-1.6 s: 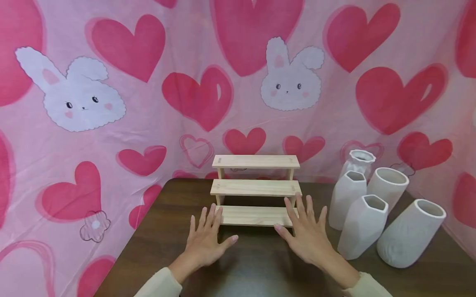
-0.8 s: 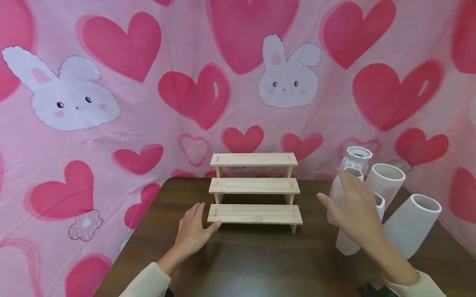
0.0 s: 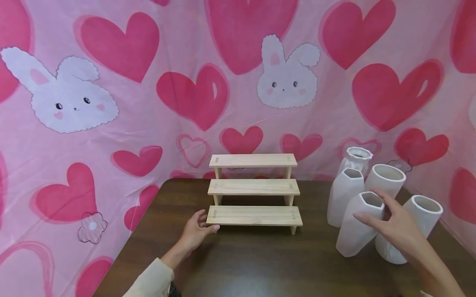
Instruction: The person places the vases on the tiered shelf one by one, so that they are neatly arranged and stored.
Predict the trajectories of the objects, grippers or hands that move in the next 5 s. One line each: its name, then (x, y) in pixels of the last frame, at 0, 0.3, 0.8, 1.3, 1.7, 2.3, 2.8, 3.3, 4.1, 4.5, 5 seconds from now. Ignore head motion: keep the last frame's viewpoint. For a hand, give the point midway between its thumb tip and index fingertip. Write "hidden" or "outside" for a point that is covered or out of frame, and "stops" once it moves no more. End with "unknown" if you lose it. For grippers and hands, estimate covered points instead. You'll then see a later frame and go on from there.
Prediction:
white faceted vase: (359, 224) (359, 225) (358, 224) (358, 223) (348, 218) (318, 212) (295, 211) (270, 206) (244, 192) (238, 190) (235, 189)
right hand: (368, 200) (367, 205) (368, 204) (368, 203) (365, 200) (333, 189) (303, 188) (275, 182) (242, 169) (234, 167) (226, 169)

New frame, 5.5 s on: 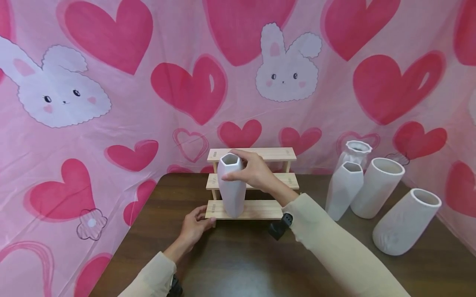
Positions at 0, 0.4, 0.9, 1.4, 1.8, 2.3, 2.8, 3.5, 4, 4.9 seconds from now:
right hand: (222, 166) (227, 165) (267, 169) (290, 167) (314, 167) (350, 165) (405, 164) (408, 197) (412, 201) (413, 197)

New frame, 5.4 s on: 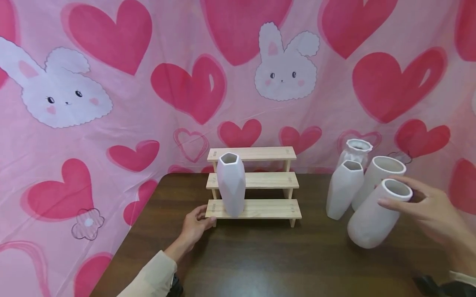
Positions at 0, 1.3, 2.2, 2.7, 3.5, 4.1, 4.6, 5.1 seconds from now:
white tapered round vase: (377, 214) (321, 193) (285, 184) stops
right hand: (390, 188) (323, 168) (281, 161) (275, 159) (276, 161) (302, 156) (345, 149) (356, 162)

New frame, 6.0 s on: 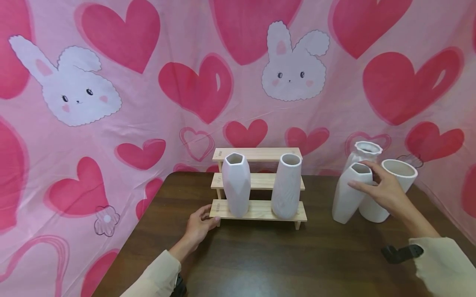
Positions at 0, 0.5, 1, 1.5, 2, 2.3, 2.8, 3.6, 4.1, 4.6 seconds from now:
white faceted vase: (351, 192) (351, 193) (348, 188) (346, 178) (346, 164) (340, 156) (326, 136) (301, 122) (274, 132) (259, 142)
right hand: (359, 173) (358, 173) (359, 167) (361, 154) (359, 139) (353, 131) (337, 111) (307, 95) (276, 105) (256, 119)

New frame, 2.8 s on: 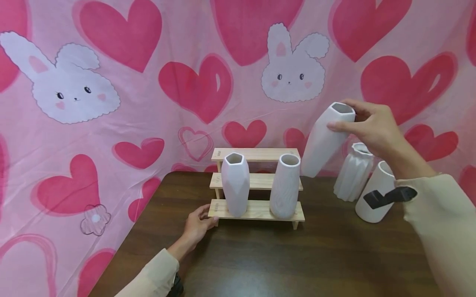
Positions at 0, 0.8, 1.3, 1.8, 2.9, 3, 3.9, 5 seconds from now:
white faceted vase: (326, 139) (302, 124) (274, 134) (260, 143) (241, 148) stops
right hand: (336, 113) (307, 97) (276, 107) (256, 120) (234, 129) (233, 130) (232, 129) (268, 123)

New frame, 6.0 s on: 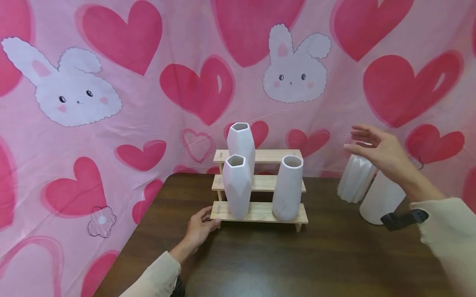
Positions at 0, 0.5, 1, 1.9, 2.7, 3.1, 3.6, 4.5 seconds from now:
white wide cylindrical vase: (384, 196) (384, 196) (388, 193) (389, 194) (377, 184) (364, 179) (341, 159) (301, 150)
right hand: (353, 137) (392, 155) (402, 166) (398, 175) (385, 160) (378, 148) (352, 132) (305, 130)

